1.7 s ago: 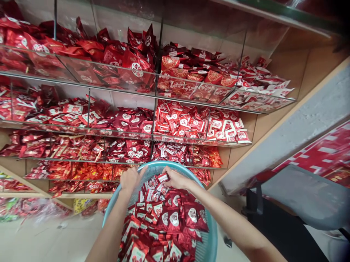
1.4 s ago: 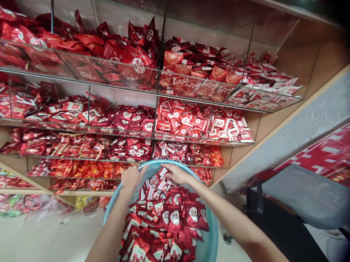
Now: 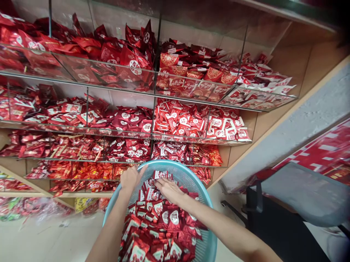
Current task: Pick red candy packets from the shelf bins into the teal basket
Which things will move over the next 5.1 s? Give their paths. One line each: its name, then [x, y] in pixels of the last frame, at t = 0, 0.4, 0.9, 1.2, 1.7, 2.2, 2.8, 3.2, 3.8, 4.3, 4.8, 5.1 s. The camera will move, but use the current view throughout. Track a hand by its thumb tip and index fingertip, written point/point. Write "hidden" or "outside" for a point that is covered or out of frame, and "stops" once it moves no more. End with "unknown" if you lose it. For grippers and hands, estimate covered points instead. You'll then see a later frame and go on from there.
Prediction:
teal plastic basket: [160, 222] [159, 222] [159, 218] [159, 215] [160, 214] [160, 213] [160, 216] [160, 216] [158, 217] [157, 214] [156, 211] [158, 210]
right hand: [162, 188]/[155, 187] [161, 186]/[159, 186] [160, 191]/[153, 191] [170, 160]/[166, 157] [171, 153]/[171, 153] [178, 146]/[175, 147] [181, 179]/[180, 176] [183, 182]/[181, 180] [184, 181]/[183, 173] [179, 179]/[175, 168] [176, 174]/[174, 169] [184, 158]/[181, 156]

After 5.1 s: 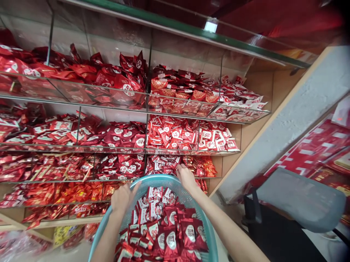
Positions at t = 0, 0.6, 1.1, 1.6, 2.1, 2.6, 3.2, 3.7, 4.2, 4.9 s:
teal plastic basket: [154, 234] [153, 234] [154, 237] [154, 240] [155, 241] [154, 239] [154, 235] [155, 239] stops
red and white candy packet: hidden hidden [180, 172] [177, 170] [171, 194] hidden hidden hidden hidden hidden
red and white candy packet: hidden hidden hidden hidden hidden hidden hidden hidden [167, 183] [162, 193]
right hand: [179, 171]/[176, 169] [180, 170]/[175, 167] [181, 168]/[182, 171] [180, 171]/[181, 173] [173, 183]/[170, 186] [173, 174]/[170, 173] [174, 165]/[171, 158] [173, 164]/[170, 154] [169, 189]/[167, 179] [166, 198]/[163, 189]

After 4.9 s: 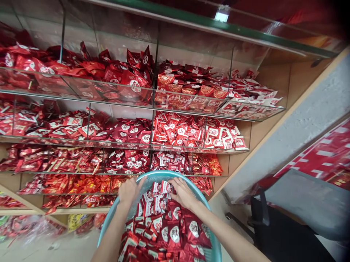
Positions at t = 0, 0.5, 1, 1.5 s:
right hand: [171, 193]/[167, 184] [163, 210]/[160, 201] [162, 207]/[159, 194] [196, 201]/[197, 191]

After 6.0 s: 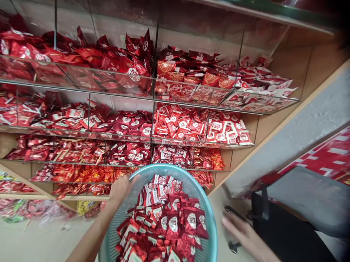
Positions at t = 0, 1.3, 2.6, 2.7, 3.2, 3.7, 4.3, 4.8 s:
red and white candy packet: hidden [167, 156] [160, 177] hidden hidden hidden hidden hidden
red and white candy packet: hidden hidden hidden hidden hidden hidden [175, 153] [156, 175]
right hand: [222, 221]/[219, 212] [163, 162]/[164, 157] [162, 182]/[160, 172] [162, 176]/[162, 168] [180, 154]/[177, 148] [182, 155]/[179, 148] [173, 158]/[176, 158] [162, 169]/[163, 171]

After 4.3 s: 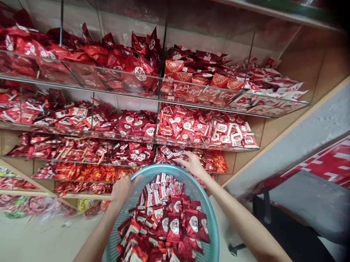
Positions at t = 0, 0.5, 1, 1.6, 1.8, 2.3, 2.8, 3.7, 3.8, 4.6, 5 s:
red and white candy packet: [178, 154] [159, 176] [146, 188] hidden hidden hidden hidden hidden hidden hidden hidden
right hand: [176, 160]/[179, 159] [165, 170]/[166, 172] [147, 187]/[146, 188] [149, 187]/[145, 184] [148, 188]/[144, 188] [173, 157]/[170, 155] [179, 155]/[181, 152] [157, 186]/[158, 177] [150, 191]/[150, 184] [141, 199]/[143, 192] [144, 200]/[147, 193]

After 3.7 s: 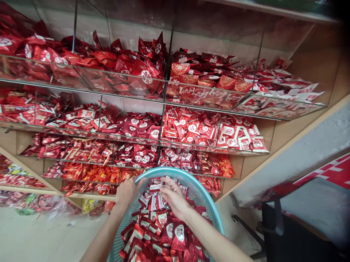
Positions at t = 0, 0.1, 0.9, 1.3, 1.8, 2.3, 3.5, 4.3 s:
bunch of red and white candy packets: hidden hidden hidden hidden hidden hidden [175, 171] [160, 184]
right hand: [162, 188]/[162, 180] [154, 193]/[154, 186] [145, 202]/[147, 194] [148, 202]/[150, 196] [178, 167]/[174, 161] [189, 168]/[182, 159] [176, 166]/[173, 168] [163, 178]/[165, 177]

